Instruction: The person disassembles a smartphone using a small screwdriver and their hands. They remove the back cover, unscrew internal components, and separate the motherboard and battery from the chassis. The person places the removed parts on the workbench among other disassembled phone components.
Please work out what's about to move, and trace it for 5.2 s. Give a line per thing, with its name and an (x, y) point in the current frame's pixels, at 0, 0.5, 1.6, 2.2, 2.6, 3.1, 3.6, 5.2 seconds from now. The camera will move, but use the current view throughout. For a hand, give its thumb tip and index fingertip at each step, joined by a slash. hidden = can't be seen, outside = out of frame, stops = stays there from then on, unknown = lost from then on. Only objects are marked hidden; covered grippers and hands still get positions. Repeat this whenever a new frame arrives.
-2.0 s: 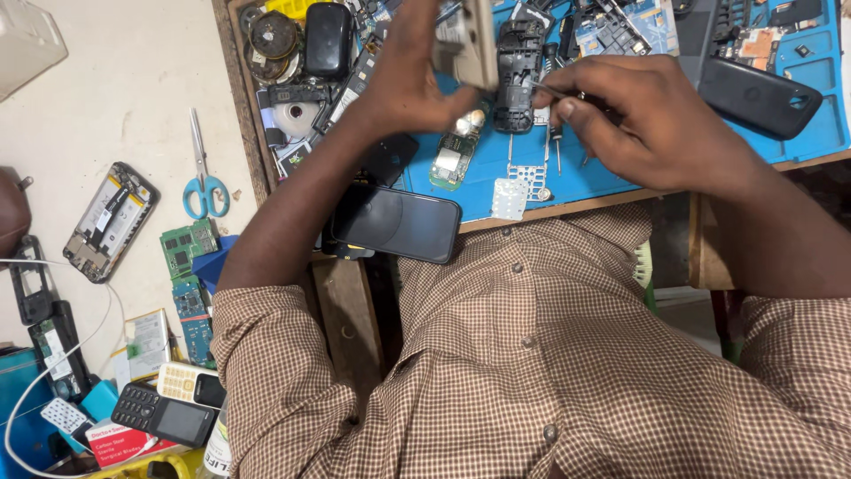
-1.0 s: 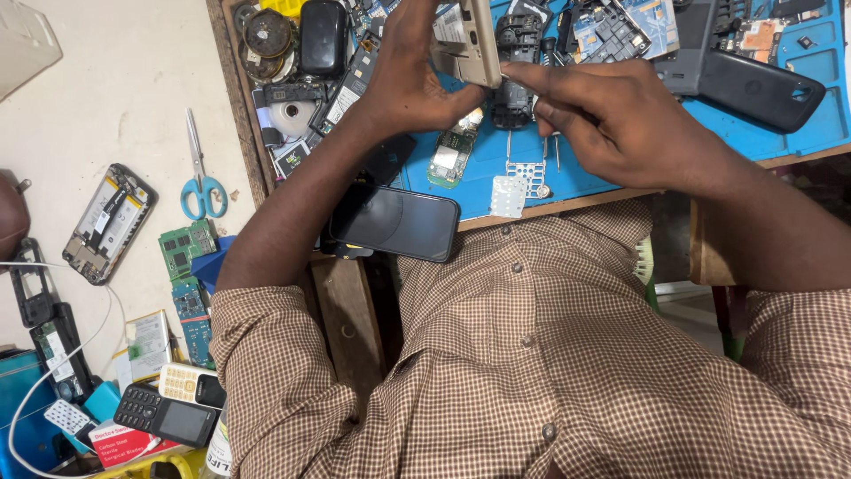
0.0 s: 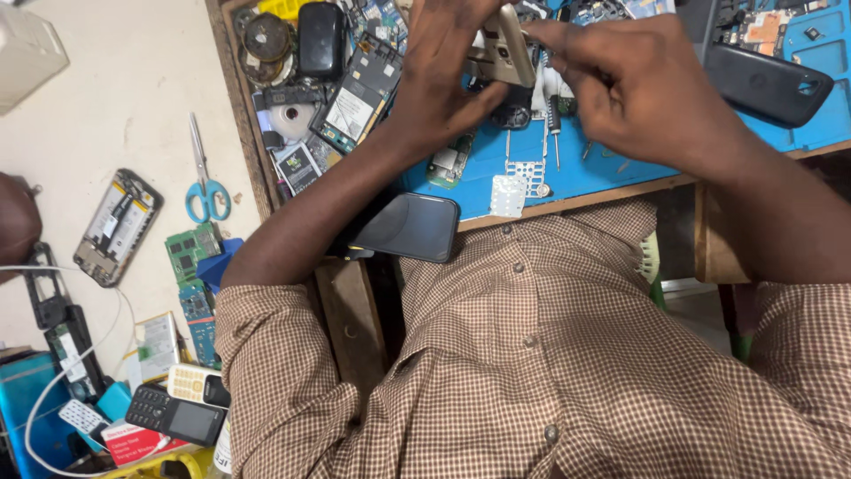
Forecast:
gold smartphone: (503, 48) (501, 45) (497, 100) (492, 93) (503, 92) (513, 81) (491, 87) (504, 79)
thin metal pry tool: (532, 36) (533, 31) (526, 91) (517, 87) (526, 85) (534, 73) (516, 83) (511, 84)
left hand: (499, 82)/outside (492, 82)/outside (480, 122)/(527, 53) (491, 105)/(522, 45) (501, 103)/(521, 36) (504, 100)/(529, 32) (485, 114)/(520, 43) (492, 122)/(525, 38)
right hand: (577, 66)/(525, 22) (585, 70)/(530, 18) (557, 102)/(535, 95) (531, 97)/(512, 97) (542, 93)/(524, 87) (550, 84)/(532, 79) (527, 94)/(510, 84) (517, 91)/(499, 84)

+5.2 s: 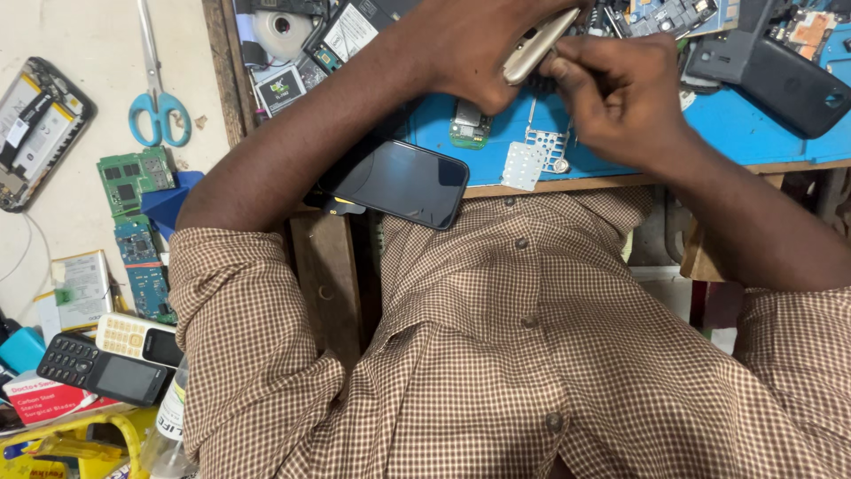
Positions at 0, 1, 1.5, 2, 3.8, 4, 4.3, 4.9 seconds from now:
gold smartphone: (539, 47) (536, 69) (551, 34) hidden hidden (552, 22) (553, 31) (546, 26)
thin metal pry tool: (556, 52) (555, 59) (596, 36) (602, 39) hidden hidden (593, 51) (591, 35)
left hand: (515, 93)/(572, 5) (500, 85)/(540, 22) (522, 100)/(546, 9) unknown
right hand: (560, 62)/(543, 50) (569, 68)/(561, 65) (604, 54)/(588, 46) (608, 53)/(596, 51) (567, 67)/(592, 48) (569, 63)/(589, 44) (608, 64)/(587, 46) (612, 47)/(611, 43)

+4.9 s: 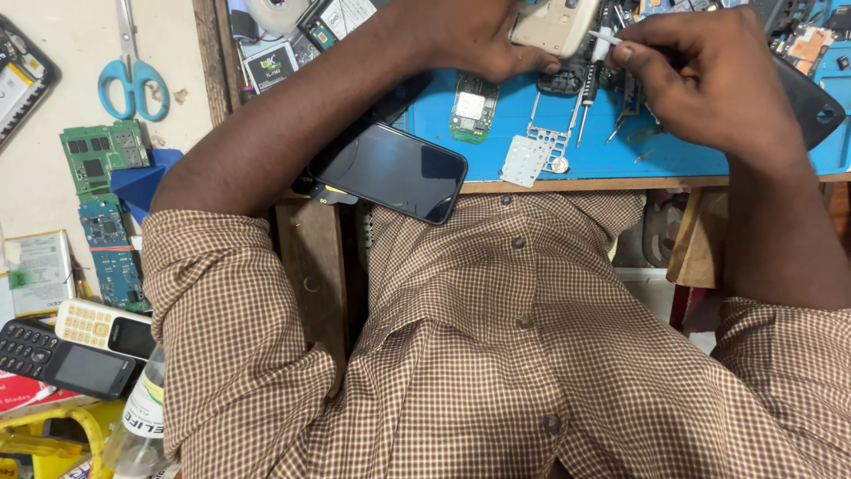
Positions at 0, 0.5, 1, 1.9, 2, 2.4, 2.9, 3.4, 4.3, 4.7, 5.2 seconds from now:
gold smartphone: (556, 24) (555, 22) (555, 31) (565, 40) (561, 42) (565, 43) (566, 39) (567, 35) (578, 27) (584, 31) (591, 34)
thin metal pry tool: (605, 36) (610, 36) (597, 55) (591, 61) (587, 65) (592, 68) (593, 70) (662, 24) (704, 54) (729, 71) hidden
left hand: (548, 72)/(527, 20) (559, 73)/(532, 10) (548, 88)/(527, 21) (544, 90)/(529, 34) (543, 103)/(538, 21) (542, 105)/(555, 16) unknown
right hand: (625, 50)/(623, 46) (624, 55)/(613, 68) (617, 71)/(604, 77) (601, 75)/(587, 78) (603, 79)/(588, 76) (604, 83)/(591, 79) (606, 83)/(593, 82) (686, 39)/(666, 37) (707, 59)/(666, 15) (727, 73)/(694, 14) (720, 60)/(704, 10)

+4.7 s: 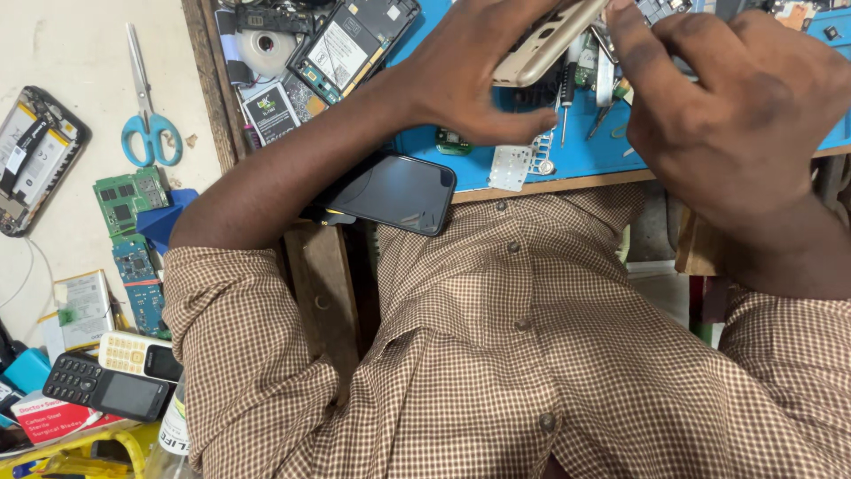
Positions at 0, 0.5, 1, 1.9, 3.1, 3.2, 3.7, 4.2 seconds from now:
gold smartphone: (548, 40) (559, 41) (549, 24) (543, 20) outside outside (545, 21) (548, 24)
thin metal pry tool: (681, 67) hidden hidden (587, 1) outside outside outside outside
left hand: (529, 98)/(564, 7) (555, 77)/(565, 11) (573, 35)/outside (558, 39)/outside (547, 10)/outside (556, 11)/outside (540, 8)/outside (541, 26)/outside
right hand: (683, 68)/(636, 18) (678, 55)/(651, 11) (642, 0)/outside (604, 17)/(588, 14) outside/(563, 3) outside/(564, 0) outside/(597, 1) outside/(595, 1)

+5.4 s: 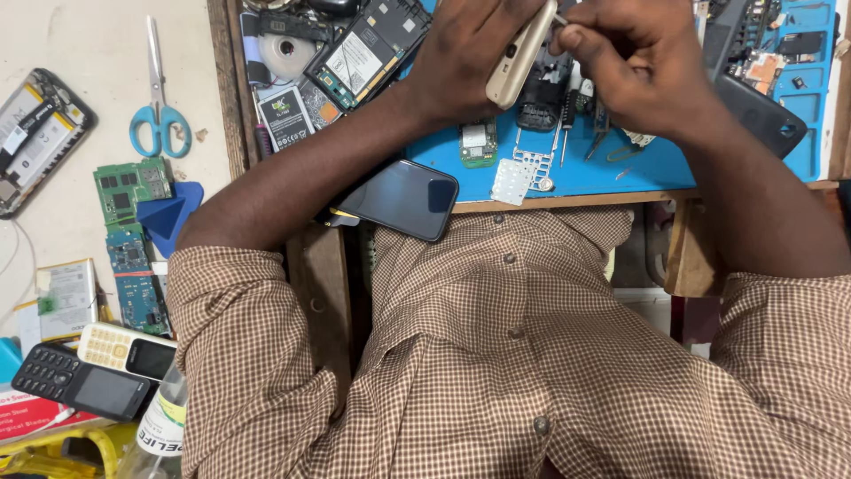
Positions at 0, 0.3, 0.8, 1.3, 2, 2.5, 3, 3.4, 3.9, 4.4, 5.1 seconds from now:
gold smartphone: (521, 53) (520, 54) (540, 72) (525, 92) (526, 78) (523, 59) (527, 65) (495, 25) (518, 36) (534, 35) (537, 58)
thin metal pry tool: (561, 20) (556, 20) (580, 46) (562, 83) (548, 95) hidden hidden hidden hidden hidden (665, 155)
left hand: (527, 52)/outside (529, 50)/outside (516, 95)/(563, 23) (513, 108)/(542, 51) (514, 87)/(519, 75) (521, 64)/(533, 58) (528, 68)/(534, 61) (475, 31)/(470, 33) outside outside (587, 85)/(611, 20)
right hand: (576, 38)/(561, 43) (557, 31)/(548, 42) (583, 57)/(584, 53) (578, 99)/(571, 85) (560, 107)/(559, 88) (564, 85)/(565, 76) (561, 87)/(566, 81) (613, 48)/(616, 46) (562, 56)/(574, 16) (555, 61)/(577, 23) (618, 92)/(653, 60)

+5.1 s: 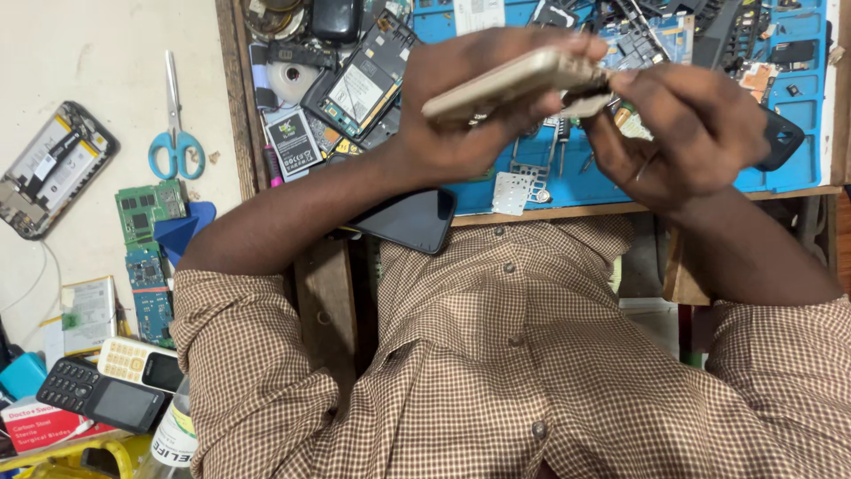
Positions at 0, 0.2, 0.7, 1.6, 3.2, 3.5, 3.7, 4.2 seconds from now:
gold smartphone: (512, 82) (536, 138) (523, 102) (511, 60) (539, 39) stops
thin metal pry tool: (644, 168) (642, 212) (656, 207) (713, 18) hidden hidden hidden hidden
left hand: (554, 108)/(570, 49) (553, 162)/(570, 114) (529, 130)/(554, 85) (522, 63)/(521, 13) (519, 45)/(484, 61) (506, 47)/(490, 47) (508, 56)/(515, 37) (513, 67)/(525, 27)
right hand: (598, 109)/(624, 80) (623, 126)/(625, 121) (609, 111)/(632, 98) (575, 37)/(574, 29) unknown

